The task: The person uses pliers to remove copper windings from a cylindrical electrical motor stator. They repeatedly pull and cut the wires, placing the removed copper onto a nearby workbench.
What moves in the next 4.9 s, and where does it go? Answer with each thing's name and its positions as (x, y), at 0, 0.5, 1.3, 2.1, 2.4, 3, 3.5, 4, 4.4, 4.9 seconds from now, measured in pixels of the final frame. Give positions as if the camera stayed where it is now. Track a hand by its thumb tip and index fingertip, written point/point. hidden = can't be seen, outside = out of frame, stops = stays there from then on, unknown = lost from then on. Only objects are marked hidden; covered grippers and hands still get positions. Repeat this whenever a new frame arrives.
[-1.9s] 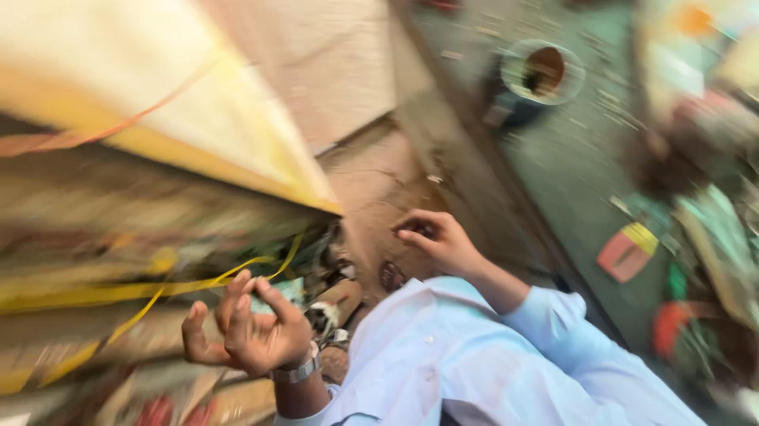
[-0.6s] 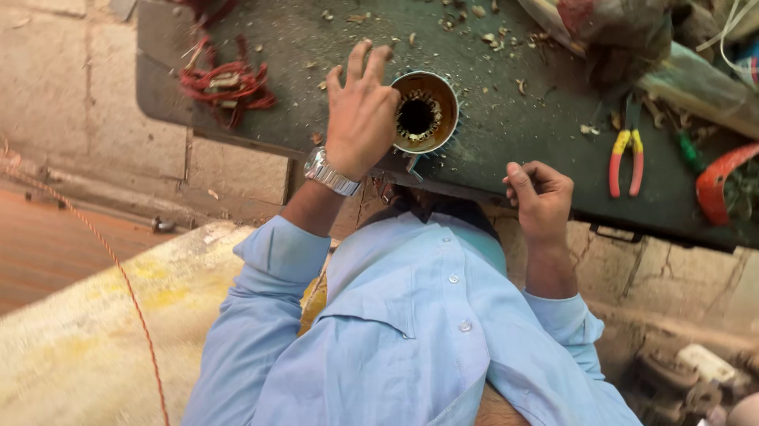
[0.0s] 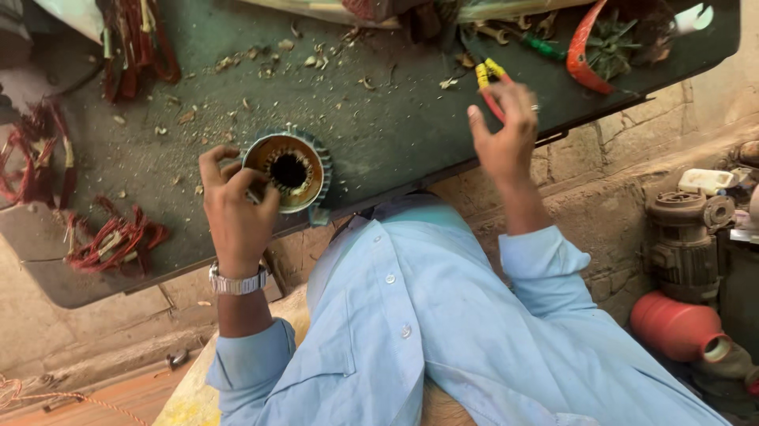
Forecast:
blue finned motor stator: (288, 174) (278, 166) (242, 177) (239, 183) (232, 184) (269, 181) (271, 175) (266, 179) (268, 176) (265, 171)
red and yellow handled pliers: (489, 75) (487, 73) (371, 152) (378, 167) (380, 172) (341, 195) (333, 205) (341, 205) (335, 216) (378, 119)
left hand: (267, 196)/(261, 190) (326, 222)/(205, 189) (296, 227)/(214, 180) (265, 227)/(175, 158) (267, 224)/(171, 161) (256, 208)/(265, 166) (277, 211)/(285, 169) (268, 214)/(274, 180) (275, 215)/(273, 177) (280, 219)/(207, 168)
right hand: (466, 112)/(481, 98) (495, 85)/(492, 84) (390, 162)/(386, 150) (391, 177)/(387, 165) (393, 180)/(382, 163) (360, 215)/(349, 164) (358, 225)/(340, 186) (350, 230)/(333, 192) (351, 234)/(332, 192) (381, 146)/(376, 103)

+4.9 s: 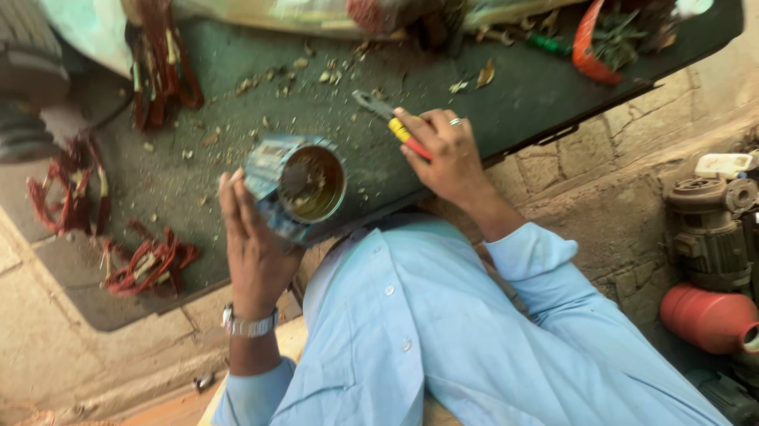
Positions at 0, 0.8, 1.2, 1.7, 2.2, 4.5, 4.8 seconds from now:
blue finned motor stator: (296, 183) (299, 165) (311, 159) (315, 148) (315, 144) (273, 171) (291, 175)
left hand: (309, 230)/(242, 184) (323, 221)/(238, 165) (327, 216)/(254, 157) (343, 202)/(257, 148) (344, 196)/(262, 142) (273, 215)/(250, 158) (274, 215)/(276, 170)
right hand: (403, 152)/(396, 111) (421, 136)/(407, 102) (462, 47)/(459, 36) outside outside unknown

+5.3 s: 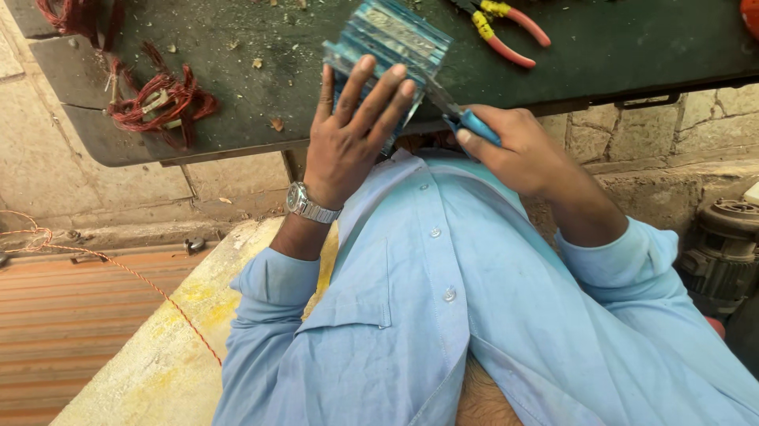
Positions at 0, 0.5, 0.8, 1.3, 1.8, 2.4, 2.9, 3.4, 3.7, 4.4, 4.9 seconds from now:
blue finned motor stator: (389, 59) (403, 69) (397, 72) (397, 70) (385, 69) (357, 68) (343, 71) (337, 73) (340, 75) (348, 83) (334, 79)
blue handled long-nose pliers: (460, 116) (476, 133) (473, 134) (476, 134) (493, 131) (479, 128) (470, 132) (471, 131) (471, 125) (472, 137) (469, 145)
left hand: (390, 118)/(412, 83) (399, 135)/(423, 114) (397, 135)/(417, 119) (401, 136)/(420, 121) (379, 118)/(376, 91) (368, 112)/(275, 55) (344, 113)/(259, 71) (348, 115)/(247, 77) (350, 120)/(248, 75) (343, 126)/(259, 89) (345, 124)/(248, 79)
right hand: (461, 134)/(463, 132) (474, 152)/(479, 148) (472, 162)/(482, 151) (472, 149)/(480, 148) (493, 153)/(490, 112) (480, 149)/(471, 114) (474, 153)/(464, 118) (475, 152)/(467, 117) (473, 146)/(462, 127) (474, 156)/(464, 129) (473, 164)/(461, 130)

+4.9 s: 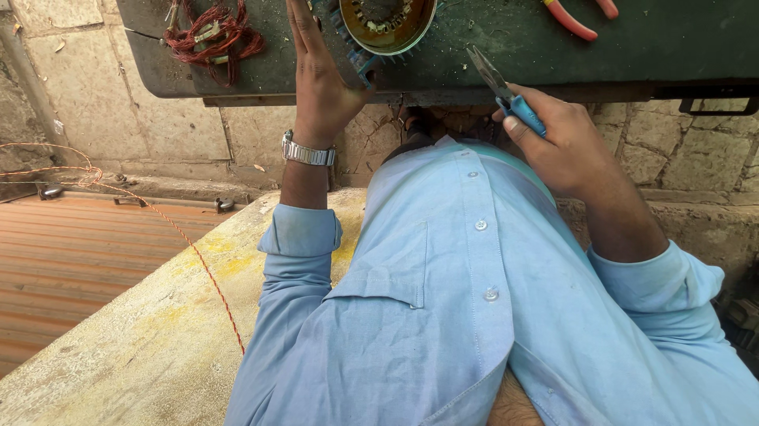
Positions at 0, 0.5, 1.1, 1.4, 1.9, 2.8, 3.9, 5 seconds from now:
blue finned motor stator: (379, 20) (392, 26) (395, 47) (407, 60) (417, 69) (419, 72) (427, 63) (468, 3)
blue handled long-nose pliers: (509, 101) (511, 92) (474, 79) (492, 91) (511, 108) (514, 111) (512, 110) (621, 72)
left hand: (383, 75)/(295, 1) (397, 83)/(308, 15) (379, 90)/(355, 62) (383, 101)/(373, 87) (406, 119)/(404, 111) (414, 128)/(414, 118) (430, 123)/(417, 96) (462, 61)/outside
right hand: (510, 120)/(503, 85) (506, 111)/(498, 110) (473, 93)/(471, 104) (492, 106)/(488, 117) (508, 119)/(501, 130) (506, 140)/(497, 143) (505, 123)/(496, 137) (608, 92)/(581, 75)

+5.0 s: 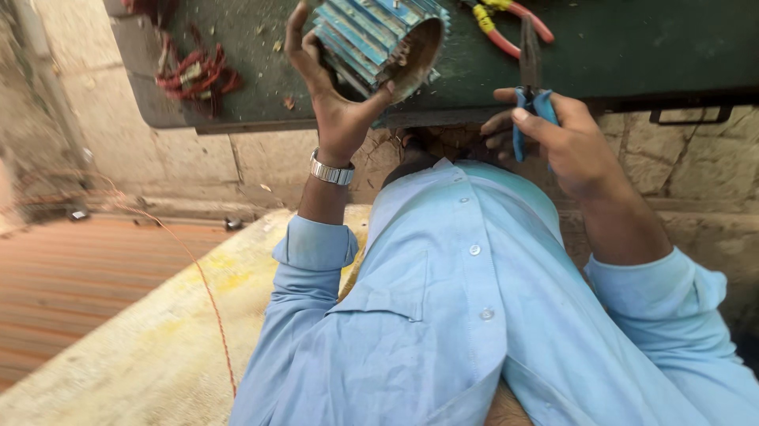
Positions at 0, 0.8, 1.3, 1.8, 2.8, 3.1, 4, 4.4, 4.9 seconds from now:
blue finned motor stator: (379, 43) (356, 77) (349, 77) (380, 91) (385, 103) stops
blue handled long-nose pliers: (530, 95) (476, 105) (465, 104) (450, 124) (462, 132) (463, 131) (456, 127) stops
left hand: (386, 92)/(299, 21) (342, 97)/(316, 66) (338, 93)/(312, 67) (388, 115)/(351, 66) (409, 118)/(371, 78) (408, 119)/(365, 70) (407, 123)/(366, 73) stops
right hand: (518, 113)/(499, 98) (465, 134)/(455, 107) (454, 130)/(445, 109) (447, 144)/(442, 124) (455, 146)/(450, 123) (457, 146)/(450, 125) (448, 141)/(454, 144) (449, 143)/(454, 139) (444, 152)/(464, 157)

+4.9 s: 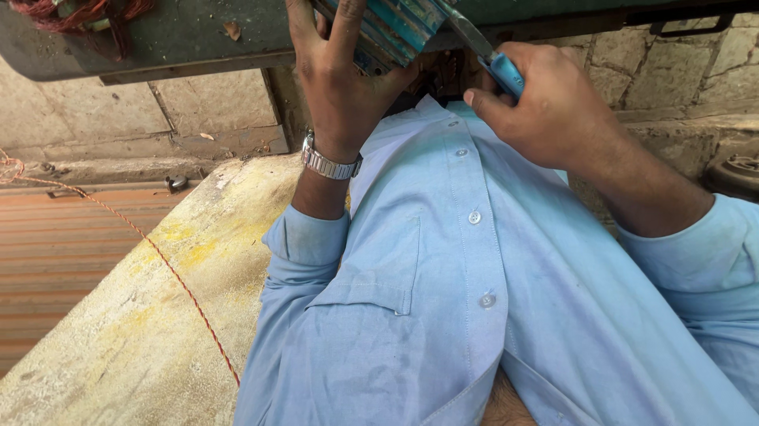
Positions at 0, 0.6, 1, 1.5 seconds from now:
blue finned motor stator: (389, 27) (391, 12) outside hidden
blue handled long-nose pliers: (493, 62) (499, 57) (547, 51) (539, 40)
left hand: (415, 61)/outside (410, 50)/outside (356, 7)/outside unknown
right hand: (474, 98)/(499, 104) (484, 73)/(506, 84) (529, 73)/(524, 49) (524, 63)/(517, 42)

